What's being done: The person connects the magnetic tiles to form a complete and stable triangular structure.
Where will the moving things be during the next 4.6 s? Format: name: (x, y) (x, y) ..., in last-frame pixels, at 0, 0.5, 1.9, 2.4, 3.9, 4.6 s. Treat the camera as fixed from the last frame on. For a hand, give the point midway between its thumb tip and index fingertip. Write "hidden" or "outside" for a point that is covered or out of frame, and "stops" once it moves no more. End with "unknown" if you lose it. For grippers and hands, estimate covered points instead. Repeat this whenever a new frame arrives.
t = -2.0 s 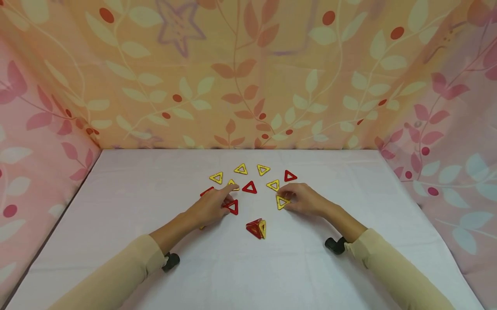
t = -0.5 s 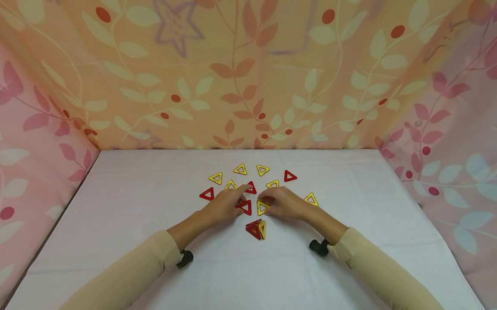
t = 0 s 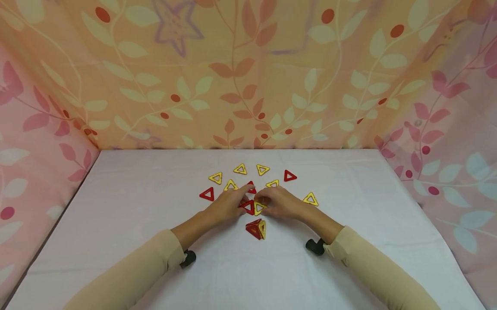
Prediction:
right hand: (255, 208) (256, 207) (256, 207) (256, 207) (298, 194) (312, 200)

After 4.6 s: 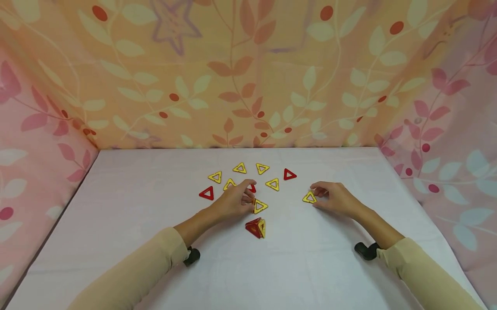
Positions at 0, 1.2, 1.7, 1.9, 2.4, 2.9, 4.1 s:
yellow and red triangular magnetic tile: (310, 198) (298, 199) (289, 199) (286, 200) (280, 200) (274, 199) (268, 199)
right hand: (312, 199) (301, 198) (292, 199) (289, 199) (282, 200) (276, 200) (270, 199)

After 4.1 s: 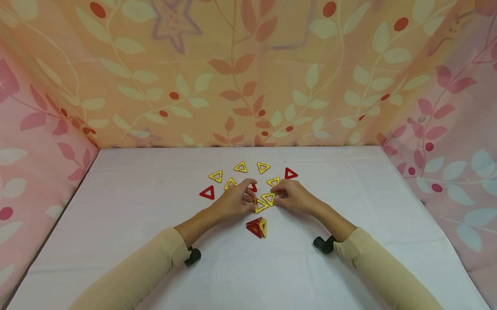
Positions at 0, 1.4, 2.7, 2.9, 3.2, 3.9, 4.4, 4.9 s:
right hand: (271, 199) (268, 194) (264, 197) (264, 199) (262, 200) (261, 203) stops

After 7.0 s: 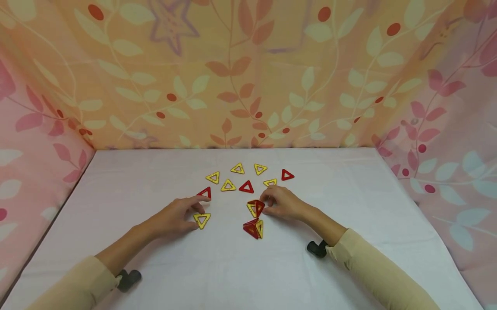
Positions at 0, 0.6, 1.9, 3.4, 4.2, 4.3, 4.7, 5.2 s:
yellow and red triangular magnetic tile: (202, 220) (218, 215) (238, 211) (245, 210) (245, 207) (246, 207) (248, 206) (251, 206)
left hand: (202, 214) (219, 210) (241, 207) (243, 207) (244, 202) (245, 202) (248, 200) (251, 199)

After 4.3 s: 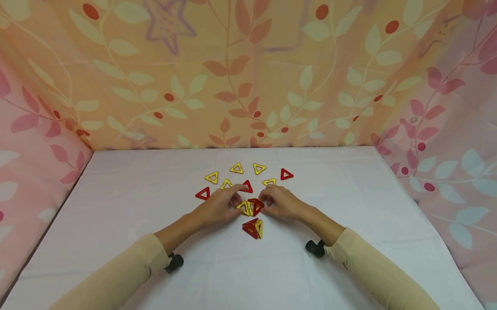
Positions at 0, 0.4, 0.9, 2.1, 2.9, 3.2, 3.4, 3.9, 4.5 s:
left hand: (244, 202) (247, 200) (250, 199) (251, 201) (248, 204) (247, 204) (246, 203) (242, 188) (246, 186)
right hand: (259, 208) (258, 208) (258, 208) (258, 208) (255, 209) (255, 210) (255, 210) (267, 187) (268, 186)

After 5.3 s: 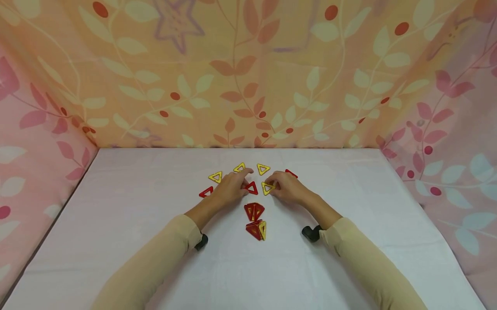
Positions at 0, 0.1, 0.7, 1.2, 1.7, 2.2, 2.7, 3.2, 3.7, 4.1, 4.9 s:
yellow and red triangular magnetic tile: (267, 189) (266, 189) (262, 188) (262, 188) (262, 188) (262, 188) (257, 186) stops
left hand: (251, 183) (251, 183) (251, 184) (251, 183) (250, 183) (250, 183) (250, 183) (250, 184) (242, 174) (229, 175) (232, 178)
right hand: (266, 189) (265, 189) (261, 189) (261, 189) (261, 189) (260, 188) (253, 187) stops

